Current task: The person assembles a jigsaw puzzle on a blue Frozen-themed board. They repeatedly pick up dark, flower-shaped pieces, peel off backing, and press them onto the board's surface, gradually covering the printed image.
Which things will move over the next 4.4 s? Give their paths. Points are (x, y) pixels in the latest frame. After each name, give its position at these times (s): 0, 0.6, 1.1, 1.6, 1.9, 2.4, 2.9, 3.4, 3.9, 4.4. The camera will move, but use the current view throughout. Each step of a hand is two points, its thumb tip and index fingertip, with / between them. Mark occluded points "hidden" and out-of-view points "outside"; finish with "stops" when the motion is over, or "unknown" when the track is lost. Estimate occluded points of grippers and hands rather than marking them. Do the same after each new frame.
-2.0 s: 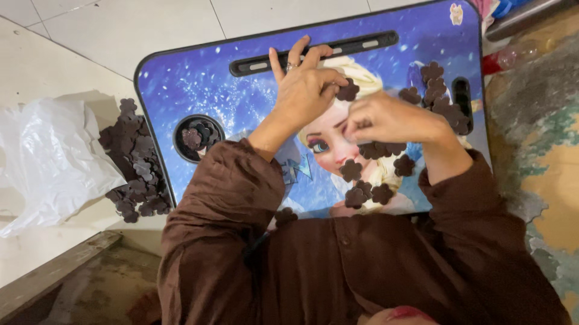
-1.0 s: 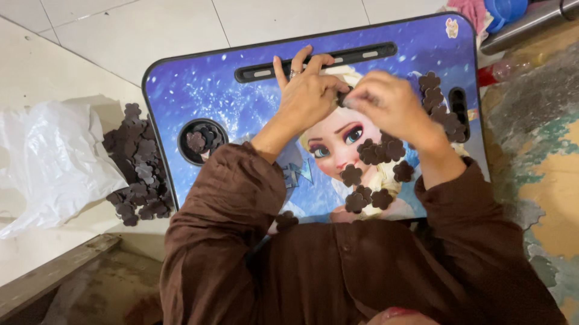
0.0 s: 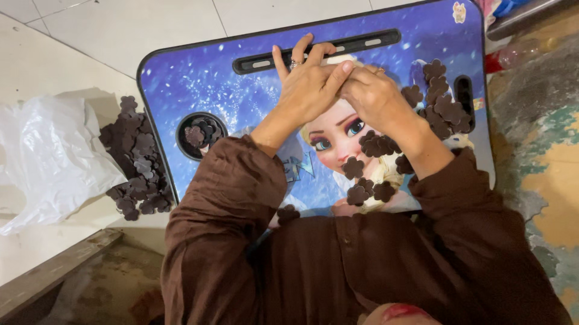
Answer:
dark brown flower-shaped piece: hidden (340, 90) (335, 74) outside (383, 12) (402, 17) (412, 12) (410, 36) (341, 98) (339, 101)
small white wipe: hidden (368, 83) (447, 38) (442, 37) (442, 35) (441, 37) (443, 37) (442, 39) (417, 61) (345, 98)
left hand: (348, 66)/(344, 80) (341, 70)/(338, 70) (341, 78)/(338, 68) (346, 4)/outside (373, 32)/(348, 2) (381, 43)/outside (380, 41)/(357, 4) (384, 48)/(378, 30) (350, 133)/(347, 107) (352, 150)/(345, 107)
right hand: (344, 92)/(341, 89) (381, 79)/(383, 77) (466, 16)/(467, 10) (459, 10)/(460, 6) (457, 12)/(457, 7) (458, 14)/(459, 11) (457, 15)/(458, 10) (460, 18)/(458, 12) (426, 52)/(430, 49) (350, 101)/(352, 99)

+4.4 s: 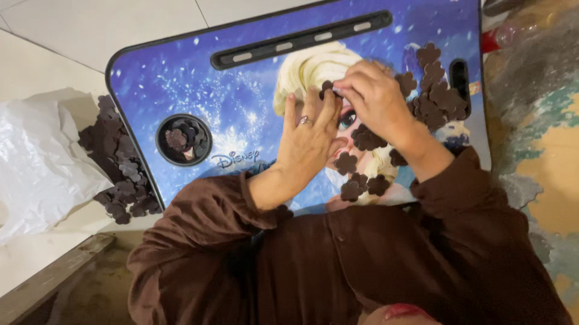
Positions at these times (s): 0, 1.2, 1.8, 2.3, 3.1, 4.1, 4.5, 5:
dark brown flower-shaped piece: (428, 54) (428, 54) hidden hidden (436, 56) (340, 65) (339, 66) (341, 62)
small white wipe: (336, 88) (353, 56) (372, 40) (375, 37) (496, 17) (339, 72) (343, 74) (351, 66)
left hand: (345, 142)/(335, 97) (349, 141)/(339, 102) (339, 95)/(340, 82) unknown
right hand: (340, 91)/(343, 88) (353, 64)/(358, 65) (386, 49)/(386, 45) (382, 43)/(383, 38) outside (342, 72)/(345, 66) (347, 78)/(348, 71) (346, 83)/(351, 80)

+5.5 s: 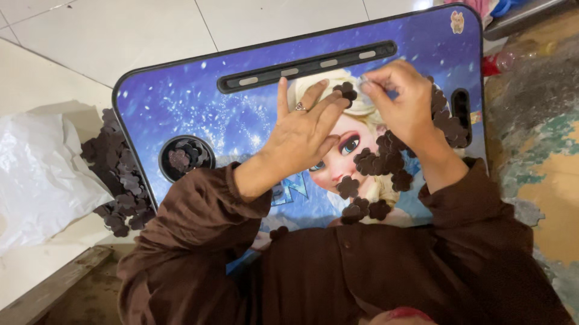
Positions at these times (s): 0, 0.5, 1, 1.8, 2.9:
dark brown flower-shaped piece: (345, 94) (343, 93) (344, 91) (342, 110) (339, 107)
small white wipe: (363, 82) hidden hidden (343, 102) (338, 95)
left hand: (339, 139)/(344, 100) (346, 138)/(336, 97) (352, 136)/(349, 88) (351, 165)/(345, 113) (348, 164)/(340, 115)
right hand: (357, 88)/(359, 86) (345, 122)/(346, 118) (349, 120)/(353, 119) (343, 101)/(347, 97) (341, 97)/(350, 95)

